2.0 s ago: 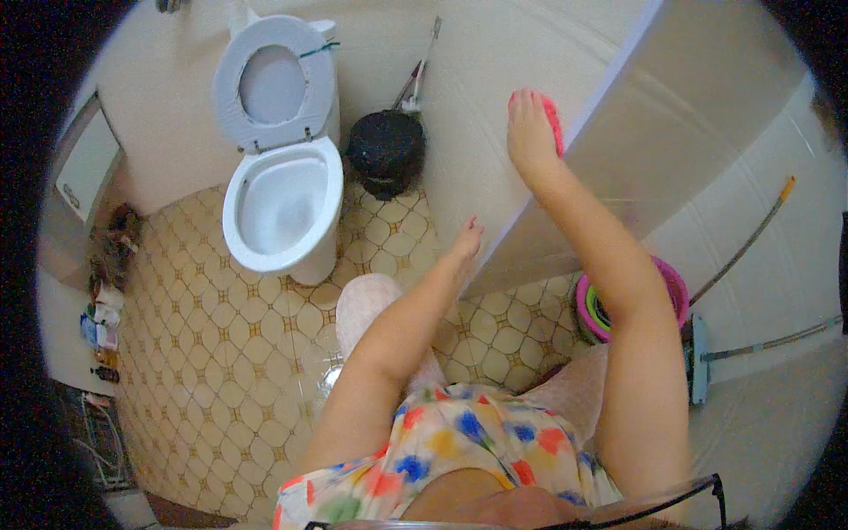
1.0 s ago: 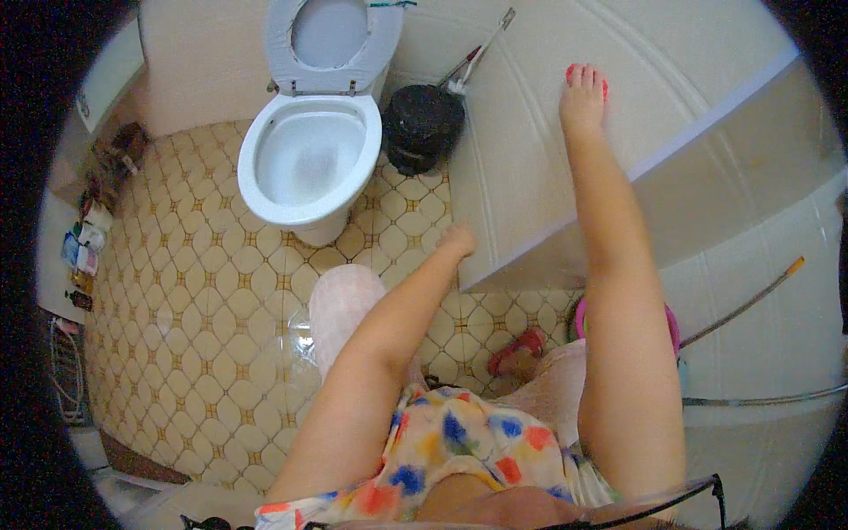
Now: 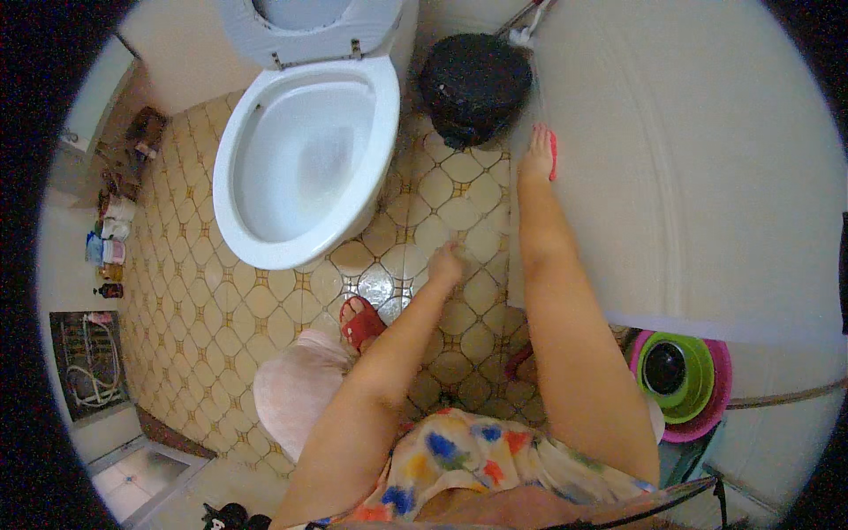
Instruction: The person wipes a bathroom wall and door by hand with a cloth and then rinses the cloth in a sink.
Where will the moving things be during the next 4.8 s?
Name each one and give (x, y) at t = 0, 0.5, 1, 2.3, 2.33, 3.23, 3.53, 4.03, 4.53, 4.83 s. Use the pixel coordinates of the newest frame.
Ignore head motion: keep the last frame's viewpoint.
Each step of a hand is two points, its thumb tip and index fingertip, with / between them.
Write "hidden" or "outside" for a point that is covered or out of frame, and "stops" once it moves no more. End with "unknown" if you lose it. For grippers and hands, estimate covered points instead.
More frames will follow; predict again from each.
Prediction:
pink cleaning cloth: (551, 154) (525, 236) (533, 250) (562, 258) (562, 246) (654, 287) (587, 288) (592, 233) (684, 99) (623, 115)
left hand: (459, 259)/(456, 246) (457, 271)/(459, 256) (459, 270)/(459, 255) (475, 273)/(482, 256) (476, 273)/(483, 256) (473, 271)/(477, 254) (470, 279)/(472, 260) (466, 279)/(470, 258) (463, 279)/(465, 262) (461, 280)/(460, 265)
right hand: (526, 156)/(533, 139) (503, 242)/(508, 225) (515, 263)/(520, 252) (555, 281)/(561, 270) (562, 270)/(568, 259) (617, 295)/(628, 266) (557, 296)/(566, 274) (566, 239)/(573, 223) (650, 99)/(665, 66) (600, 120)/(608, 89)

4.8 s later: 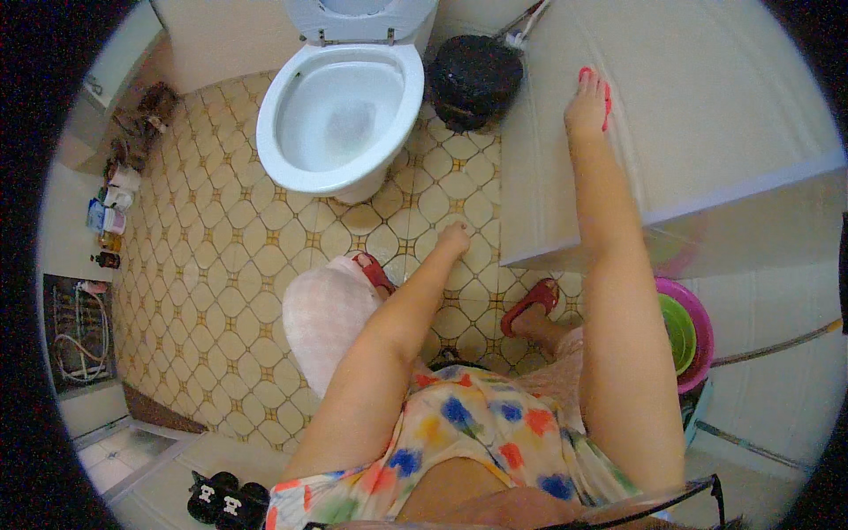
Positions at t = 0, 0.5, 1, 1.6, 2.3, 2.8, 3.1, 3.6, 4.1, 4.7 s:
pink cleaning cloth: (600, 97) (541, 138) (525, 196) (526, 258) (590, 147) (543, 179) (556, 233) (511, 151) (485, 117) (502, 52)
left hand: (464, 241)/(463, 229) (452, 249)/(447, 239) (450, 250)/(449, 242) (472, 249)/(472, 234) (474, 240)/(477, 229) (469, 238)/(469, 226) (475, 234)/(478, 219) (481, 173)/(485, 157) (476, 131)/(472, 115) (497, 65)/(498, 60)
right hand: (582, 100)/(588, 77) (521, 143)/(526, 127) (503, 201)/(510, 186) (509, 268)/(513, 266) (568, 154)/(573, 135) (533, 191)/(536, 187) (535, 245)/(539, 241) (519, 159)/(511, 150) (494, 115)/(489, 95) (507, 58)/(509, 48)

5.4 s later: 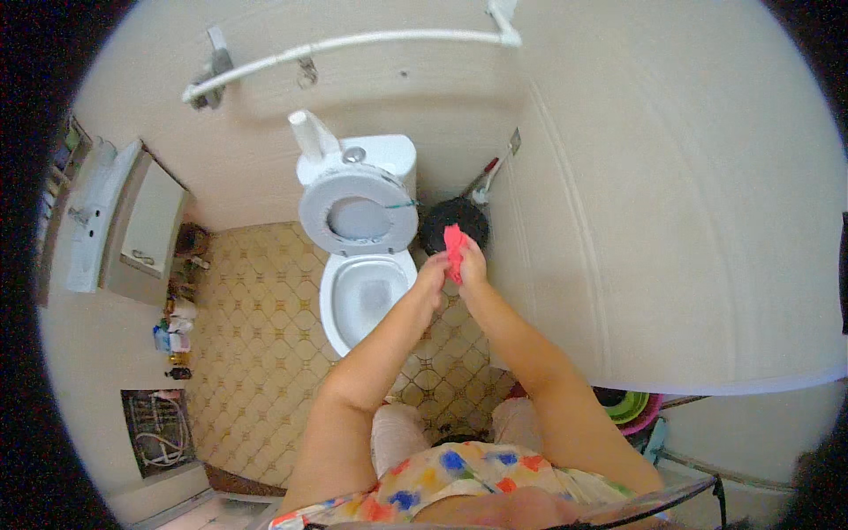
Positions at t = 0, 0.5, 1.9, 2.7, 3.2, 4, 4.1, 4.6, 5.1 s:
pink cleaning cloth: (454, 250) (405, 288) (207, 417) (192, 402) (161, 356) (113, 379) (108, 372) (100, 318) (104, 263)
left hand: (450, 265)/(454, 257) (417, 317)/(410, 299) (220, 436)/(216, 423) (217, 422)/(213, 408) (176, 374)/(175, 363) (122, 392)/(122, 382) (115, 384)/(116, 375) (94, 328)/(95, 323) (97, 261)/(100, 261)
right hand: (461, 246)/(457, 234) (411, 282)/(397, 267) (200, 412)/(195, 407) (187, 397)/(178, 393) (154, 348)/(150, 349) (107, 370)/(104, 369) (102, 362)/(99, 360) (97, 309)/(96, 310) (103, 250)/(104, 254)

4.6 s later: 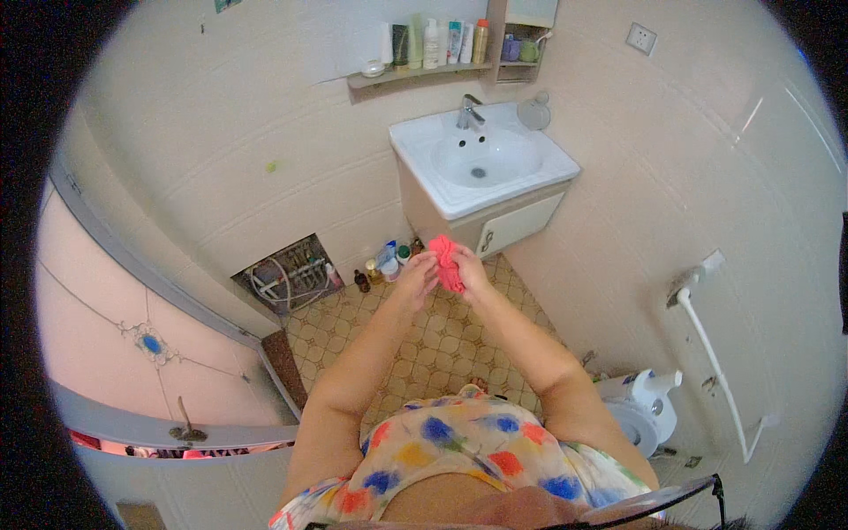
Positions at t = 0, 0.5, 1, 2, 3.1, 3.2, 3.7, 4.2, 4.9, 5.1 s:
pink cleaning cloth: (447, 264) (491, 232) (493, 196) (483, 146) (474, 182) (474, 180) (467, 189) stops
left hand: (433, 261)/(435, 257) (491, 223)/(487, 221) (464, 182)/(464, 185) (451, 147)/(448, 148) (465, 180)/(476, 181) (462, 188)/(473, 189) (453, 191)/(455, 192) (459, 184)/(471, 185) (453, 195)/(453, 194) (466, 200)/(457, 195)
right hand: (452, 255)/(445, 247) (498, 220)/(493, 219) (531, 192)/(523, 191) (519, 146)/(516, 148) (471, 183)/(474, 187) (469, 176)/(474, 180) (483, 182)/(482, 179) (473, 180)/(476, 182) (483, 189)/(480, 187) (484, 196)/(480, 195)

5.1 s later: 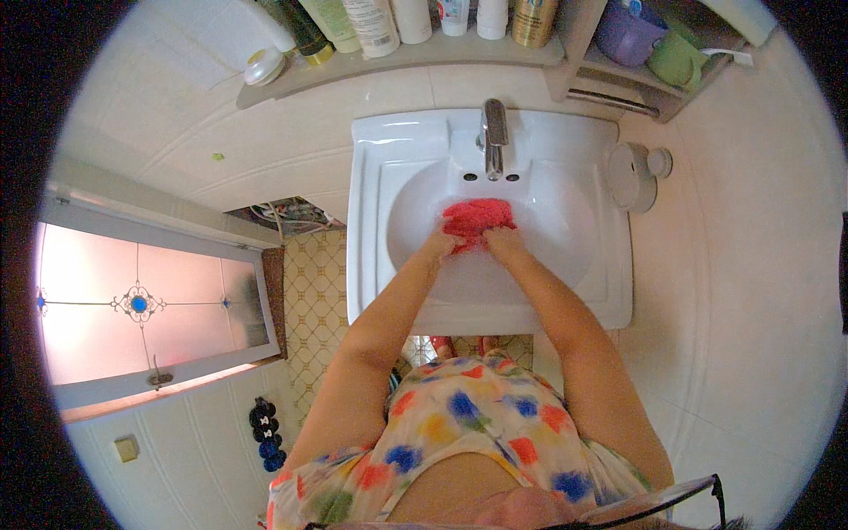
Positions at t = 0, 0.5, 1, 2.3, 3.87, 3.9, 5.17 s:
pink cleaning cloth: (477, 219) (485, 221) (503, 224) (504, 220) (420, 259) (411, 267) (405, 279)
left hand: (464, 239)/(461, 222) (451, 207)/(450, 191) (485, 219)/(495, 218) (490, 233)/(492, 215) (413, 219)/(413, 219) (409, 222)/(408, 222) (393, 251)/(388, 250)
right hand: (490, 247)/(488, 241) (508, 205)/(507, 195) (501, 229)/(505, 223) (529, 219)/(522, 206) (463, 241)/(461, 230) (474, 237)/(470, 227) (484, 220)/(482, 215)

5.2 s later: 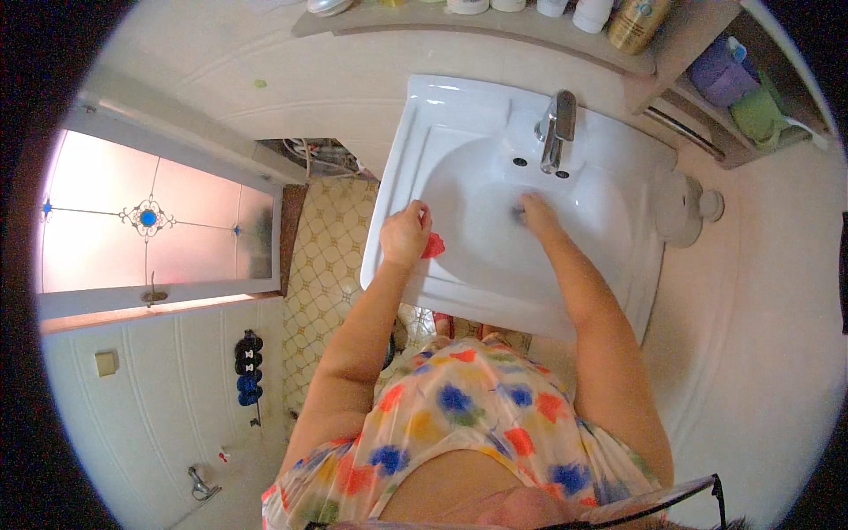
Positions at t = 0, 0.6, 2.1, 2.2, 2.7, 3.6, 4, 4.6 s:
pink cleaning cloth: (432, 245) (434, 243) (432, 259) (425, 264) (429, 262) stops
left hand: (427, 214)/(422, 211) (428, 212)/(424, 210) (417, 225)/(414, 223) (414, 227)/(411, 224) (419, 226)/(416, 223) (427, 229)/(422, 227) stops
right hand: (522, 206)/(521, 201) (528, 228)/(526, 222) (562, 255)/(558, 255) (549, 236)/(543, 232) (550, 245)/(546, 231) (500, 253)/(493, 243) (531, 257)/(526, 261) (540, 213)/(539, 212)

